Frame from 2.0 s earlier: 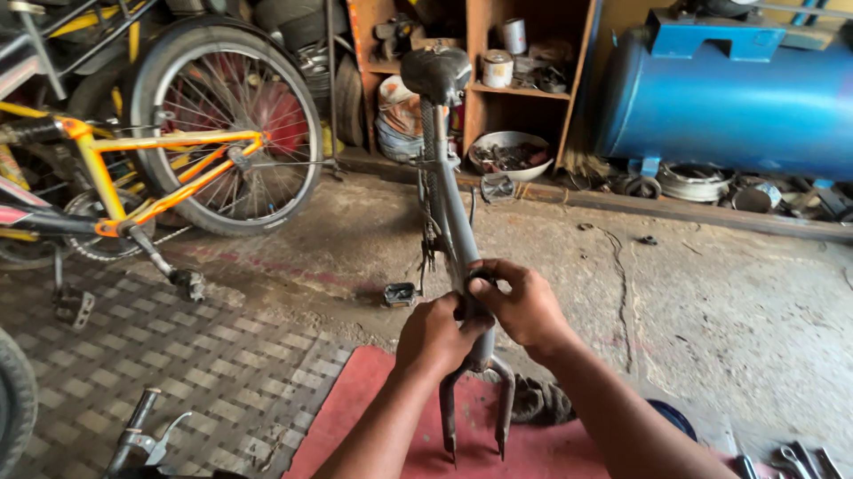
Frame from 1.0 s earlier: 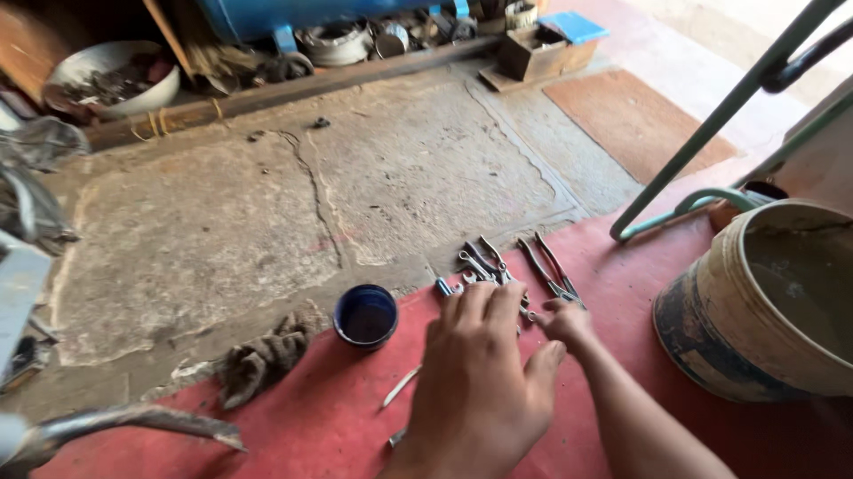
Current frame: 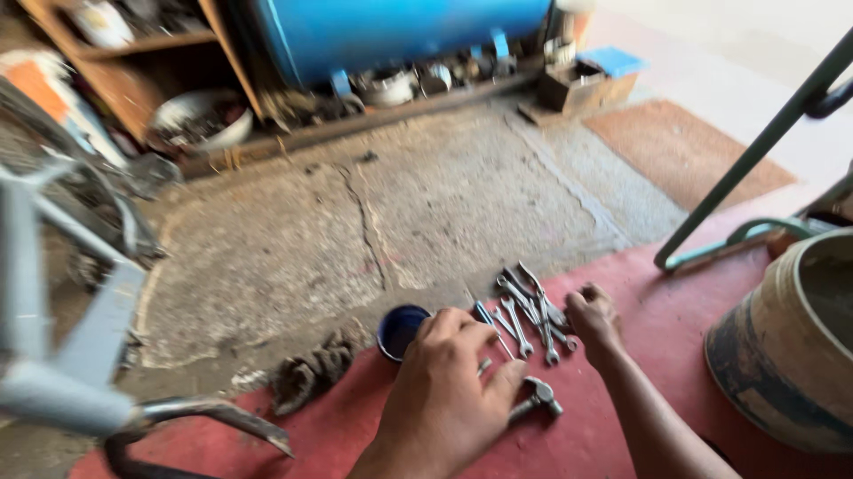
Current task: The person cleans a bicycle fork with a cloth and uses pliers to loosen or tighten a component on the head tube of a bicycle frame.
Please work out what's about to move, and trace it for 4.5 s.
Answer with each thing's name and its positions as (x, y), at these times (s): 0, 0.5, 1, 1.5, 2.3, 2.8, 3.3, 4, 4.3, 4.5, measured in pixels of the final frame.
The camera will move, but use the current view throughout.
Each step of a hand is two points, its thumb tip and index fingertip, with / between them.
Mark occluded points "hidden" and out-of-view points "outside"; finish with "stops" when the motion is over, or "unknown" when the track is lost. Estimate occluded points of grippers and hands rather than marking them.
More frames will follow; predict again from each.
red-handled slip-joint pliers: (586, 298) (17, 189) outside outside outside outside outside outside outside outside
round metal headset nut: outside outside outside outside outside outside outside (8, 336) (4, 334) (2, 340)
left hand: (521, 365)/(496, 338) outside/(87, 284) outside outside outside outside outside (35, 351)/(13, 329) (28, 348)/(22, 326) (26, 350)/(12, 321)
right hand: (572, 300)/(571, 301) (57, 315)/(35, 292) outside outside outside outside outside (224, 152)/(167, 182) (228, 161)/(164, 193) (235, 156)/(160, 188)

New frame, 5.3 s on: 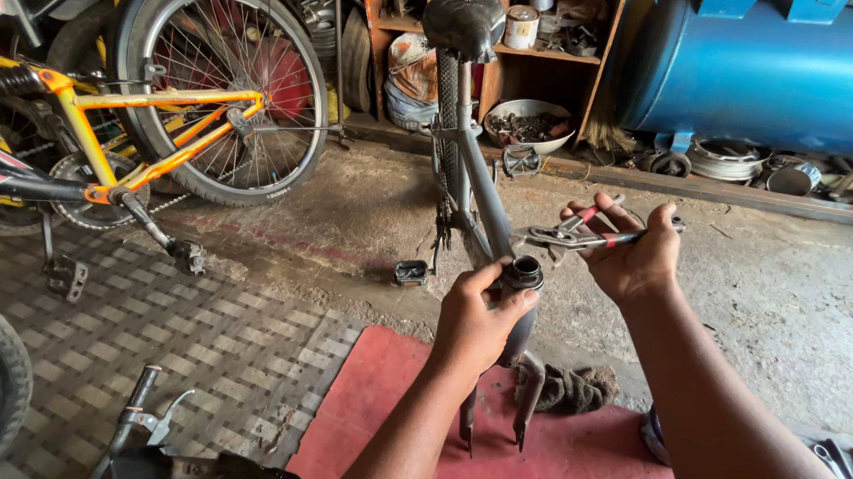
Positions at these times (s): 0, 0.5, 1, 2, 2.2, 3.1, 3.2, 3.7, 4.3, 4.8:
red-handled slip-joint pliers: (586, 233) (574, 240) (641, 297) (592, 242) (606, 269) (582, 258) (597, 274) (575, 239) (616, 279) (555, 230)
left hand: (535, 296)/(516, 266) (529, 296)/(519, 273) (536, 296)/(511, 263) (535, 356)/(510, 347) (533, 354)/(508, 345) (537, 357)/(511, 344) (536, 356)/(511, 344) (537, 356)/(513, 343) (534, 357)/(508, 345) (540, 354)/(515, 342)
right hand: (680, 209)/(599, 201) (669, 200)/(606, 205) (770, 288)/(706, 286) (673, 208)/(624, 211) (717, 251)/(674, 256) (669, 231)/(640, 234) (699, 267)/(665, 265) (624, 202)/(592, 211) (723, 252)/(699, 254) (594, 189)/(550, 201)

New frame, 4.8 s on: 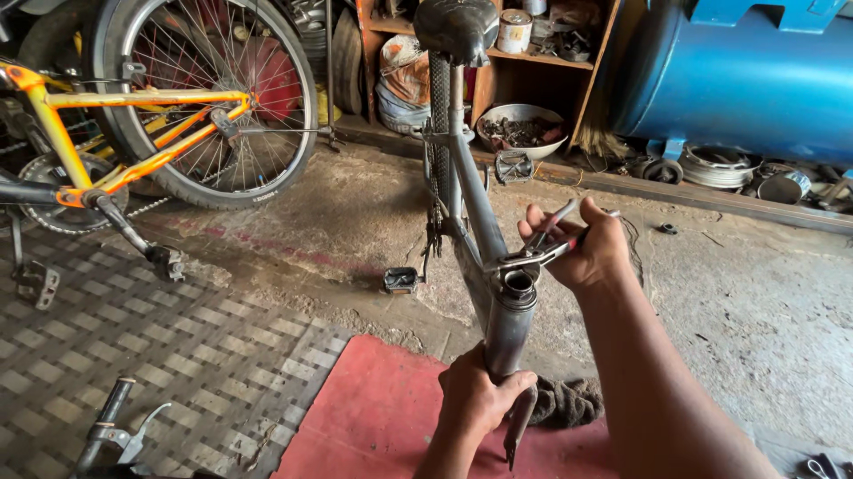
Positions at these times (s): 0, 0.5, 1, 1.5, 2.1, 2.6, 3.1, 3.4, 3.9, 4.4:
red-handled slip-joint pliers: (549, 245) (606, 291) (555, 251) (606, 294) (567, 252) (596, 274) (556, 259) (615, 302) (554, 251) (618, 309)
left hand: (533, 378)/(507, 364) (533, 377)/(506, 363) (533, 377)/(507, 361) (532, 377)/(507, 366) (538, 384)/(513, 381) (538, 386)/(504, 385) (539, 385)/(505, 385) (536, 385)/(504, 381) (538, 386)/(507, 385) (540, 388)/(510, 385)
right hand: (589, 203)/(544, 214) (702, 277)/(680, 280) (605, 214)/(575, 217) (725, 293)/(689, 283) (607, 208)/(592, 214) (687, 248)/(647, 235) (591, 212)/(579, 217) (725, 290)/(682, 291) (606, 211)/(564, 215) (734, 302)/(695, 307)

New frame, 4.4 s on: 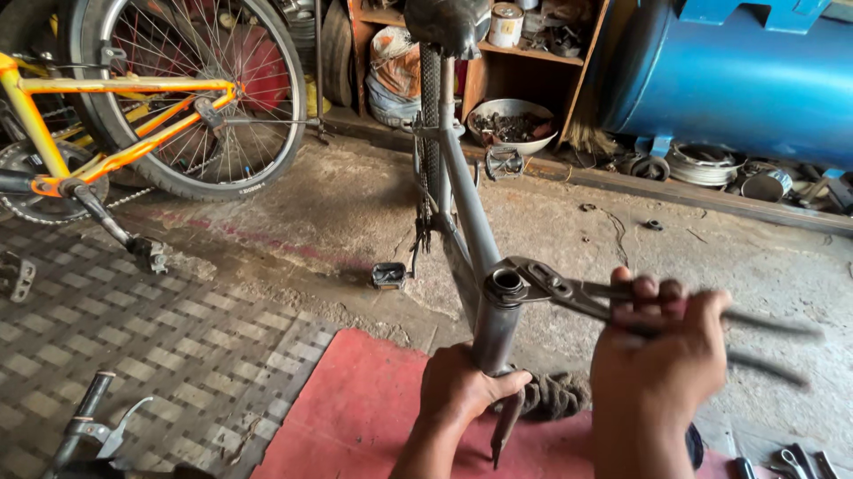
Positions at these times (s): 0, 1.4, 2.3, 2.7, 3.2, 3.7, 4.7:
red-handled slip-joint pliers: (606, 301) (558, 238) (546, 246) (597, 305) (551, 250) (591, 284) (583, 262)
left hand: (528, 379)/(498, 376) (530, 372)/(493, 364) (531, 372)/(494, 368) (526, 374)/(489, 372) (527, 371)/(493, 364) (523, 370)/(490, 367) (527, 369)/(492, 357)
right hand: (719, 295)/(681, 299) (616, 198)/(578, 201) (594, 202)/(576, 208) (707, 295)/(668, 299) (589, 207)/(575, 214) (692, 269)/(657, 266) (730, 254)/(629, 223)

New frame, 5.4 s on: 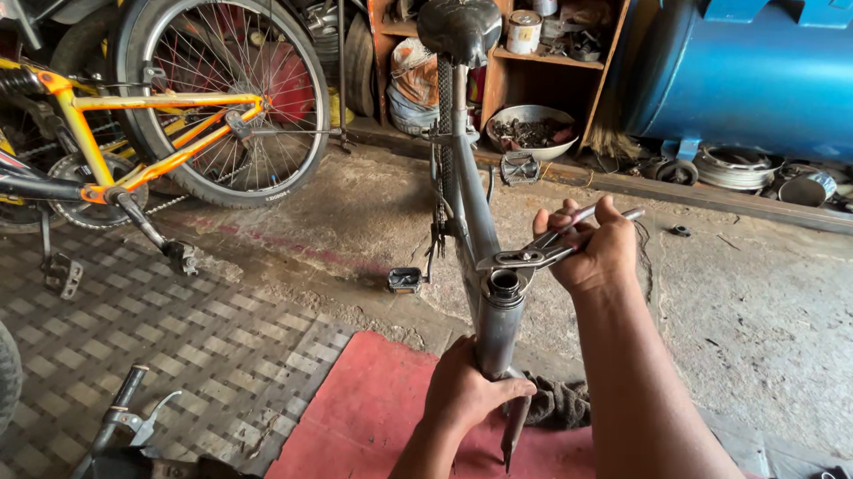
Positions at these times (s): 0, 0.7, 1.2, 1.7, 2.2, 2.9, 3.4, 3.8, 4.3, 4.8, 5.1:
red-handled slip-joint pliers: (549, 247) (597, 302) (557, 244) (606, 301) (543, 245) (606, 264) (601, 76) (424, 158) (388, 311) (439, 236) (464, 220)
left hand: (530, 392)/(498, 370) (532, 381)/(499, 379) (535, 386)/(502, 380) (532, 379)/(499, 377) (533, 383)/(502, 375) (532, 394)/(499, 354) (430, 121)/(471, 156) (295, 132)/(319, 157) (284, 199)/(287, 217) (370, 203)/(402, 221) (397, 202)/(424, 227)
right hand: (613, 196)/(571, 200) (739, 309)/(716, 323) (637, 195)/(599, 194) (756, 311)/(712, 306) (597, 192)/(566, 195) (757, 275)/(717, 258) outside outside/(621, 81) (574, 416)/(517, 373) (564, 368)/(559, 281) (587, 335)/(574, 271)

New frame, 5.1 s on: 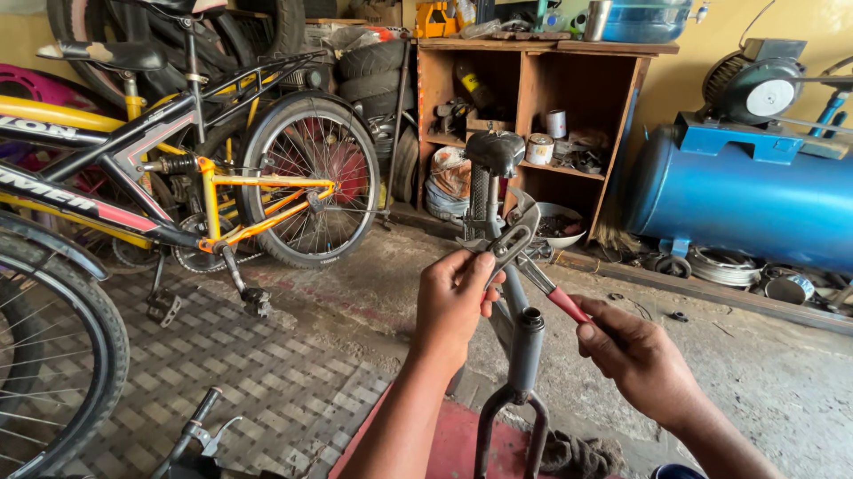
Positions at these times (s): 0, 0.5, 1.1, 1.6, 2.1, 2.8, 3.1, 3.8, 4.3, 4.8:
red-handled slip-joint pliers: (517, 269) (517, 271) (484, 284) (612, 278) (614, 308) (582, 321) (582, 318) (581, 315) (600, 336) (600, 346)
left hand: (491, 257)/(501, 269) (493, 258)/(504, 265) (439, 245)/(460, 240) (567, 294)/(556, 296) (538, 415)/(512, 385) (540, 406)/(529, 393) stops
right hand: (577, 328)/(572, 302) (570, 330)/(565, 303) (592, 387)/(566, 309) (721, 271)/(676, 264) (703, 320)/(680, 301) (652, 320)/(623, 305) (650, 310)/(630, 301) (644, 302)/(612, 294) (687, 339)/(655, 320) (695, 362)/(671, 353)

